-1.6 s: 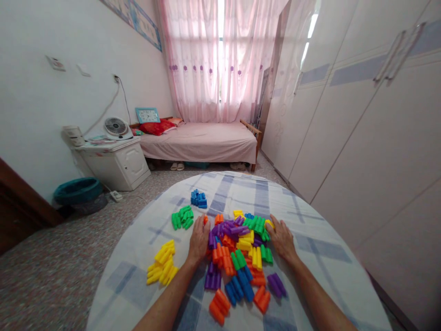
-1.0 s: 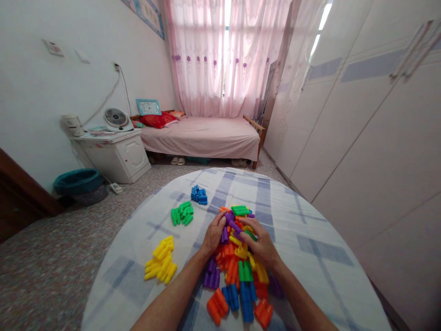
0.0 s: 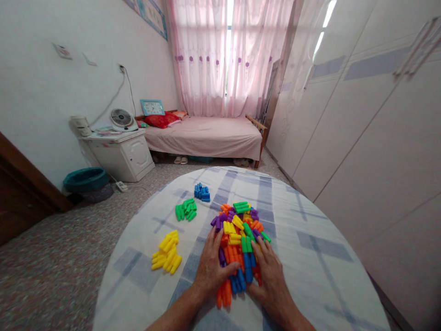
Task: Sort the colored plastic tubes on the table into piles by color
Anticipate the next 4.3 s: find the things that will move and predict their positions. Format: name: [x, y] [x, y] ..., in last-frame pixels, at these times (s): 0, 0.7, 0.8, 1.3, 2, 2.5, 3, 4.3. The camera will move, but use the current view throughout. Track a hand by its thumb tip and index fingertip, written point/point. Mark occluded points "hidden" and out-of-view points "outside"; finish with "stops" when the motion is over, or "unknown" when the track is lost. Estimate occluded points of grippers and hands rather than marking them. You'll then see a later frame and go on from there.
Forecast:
small blue tube block: hidden hidden [207, 197] [207, 195] [216, 191] stops
green tube block: [247, 245] [247, 245] [247, 245] [247, 245] [247, 245] [252, 253] [245, 228] [234, 231]
blue tube block: [249, 264] [249, 264] [249, 264] [249, 264] [249, 264] [257, 273] [262, 238] [246, 256]
left hand: [236, 264]/[223, 230] [221, 206]/[223, 203] [212, 201]/[211, 193] [209, 200]/[204, 189] [240, 229]/[243, 224] [250, 258]/[256, 244] [247, 231]/[244, 218] [231, 232]/[230, 225]
right hand: [247, 275]/[252, 243] [273, 228]/[274, 221] [272, 230]/[273, 223] [272, 231]/[272, 224] [273, 231]/[271, 223] [274, 232]/[271, 224] [257, 241]/[254, 235] [275, 232]/[266, 230]

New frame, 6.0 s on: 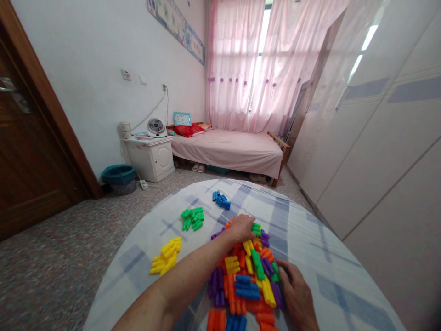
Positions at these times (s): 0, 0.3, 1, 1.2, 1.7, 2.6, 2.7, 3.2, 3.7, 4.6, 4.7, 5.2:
green tube block: [256, 228] [251, 224] [197, 200] [197, 205] [196, 208] hidden hidden hidden hidden hidden hidden hidden
green tube block: hidden hidden [248, 228] [248, 228] [249, 227] [196, 208] [196, 208] [195, 209] hidden hidden hidden hidden
yellow tube block: [229, 236] [229, 236] [229, 236] [229, 236] [229, 236] [229, 236] [229, 236] [211, 233] [191, 229] [171, 246] [171, 246] hidden
yellow tube block: [248, 246] [248, 246] [248, 246] [248, 246] [248, 246] [248, 246] [248, 246] [248, 246] [248, 246] [247, 249] [248, 249] [172, 233]
left hand: [254, 236]/[256, 226] [247, 228]/[251, 223] [194, 201]/[196, 199] [193, 203]/[195, 203] [249, 230]/[249, 224] [193, 208]/[196, 205] [194, 208]/[197, 203] [234, 247]/[238, 239] [192, 231]/[197, 225] [245, 252]/[254, 245] [248, 253]/[253, 245] [175, 236]/[174, 226]

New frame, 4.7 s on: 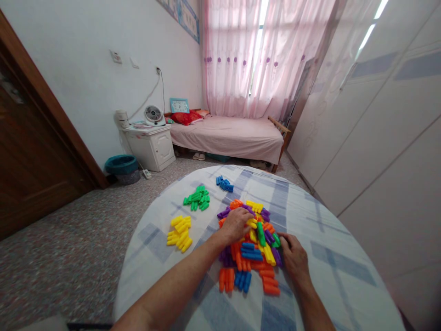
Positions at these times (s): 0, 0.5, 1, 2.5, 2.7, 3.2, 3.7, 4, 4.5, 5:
yellow tube block: [252, 223] [183, 213] [187, 220] hidden hidden hidden hidden hidden hidden hidden
green tube block: [276, 240] [276, 240] [276, 240] [276, 240] [276, 240] [280, 239] [200, 185] [203, 189] stops
yellow tube block: [238, 235] [238, 235] [238, 235] [238, 235] [238, 235] [238, 235] [238, 235] [238, 235] [237, 235] [182, 224]
left hand: [251, 226]/[255, 220] [185, 215]/[183, 207] [195, 215]/[195, 207] [221, 197]/[223, 194] [271, 234]/[274, 230] [282, 244]/[285, 235] [201, 186]/[202, 181] [204, 191]/[204, 187] [237, 240]/[239, 233] [188, 222]/[189, 214]
right hand: [282, 237]/[276, 235] [281, 238]/[276, 235] [282, 238]/[276, 236] [289, 235]/[281, 232] [299, 240]/[294, 233] [297, 241]/[292, 235] stops

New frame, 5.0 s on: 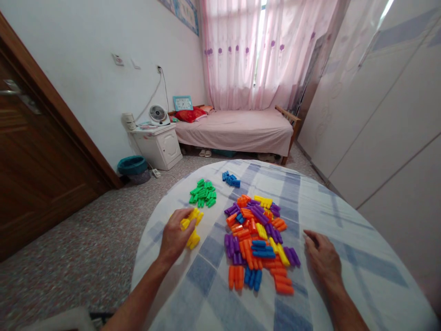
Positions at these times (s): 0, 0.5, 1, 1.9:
yellow tube block: [281, 254] [281, 254] [283, 254] [226, 221]
left hand: [194, 219]/[195, 211] [183, 224]/[184, 217] [286, 263]/[281, 248] [220, 225]/[222, 211]

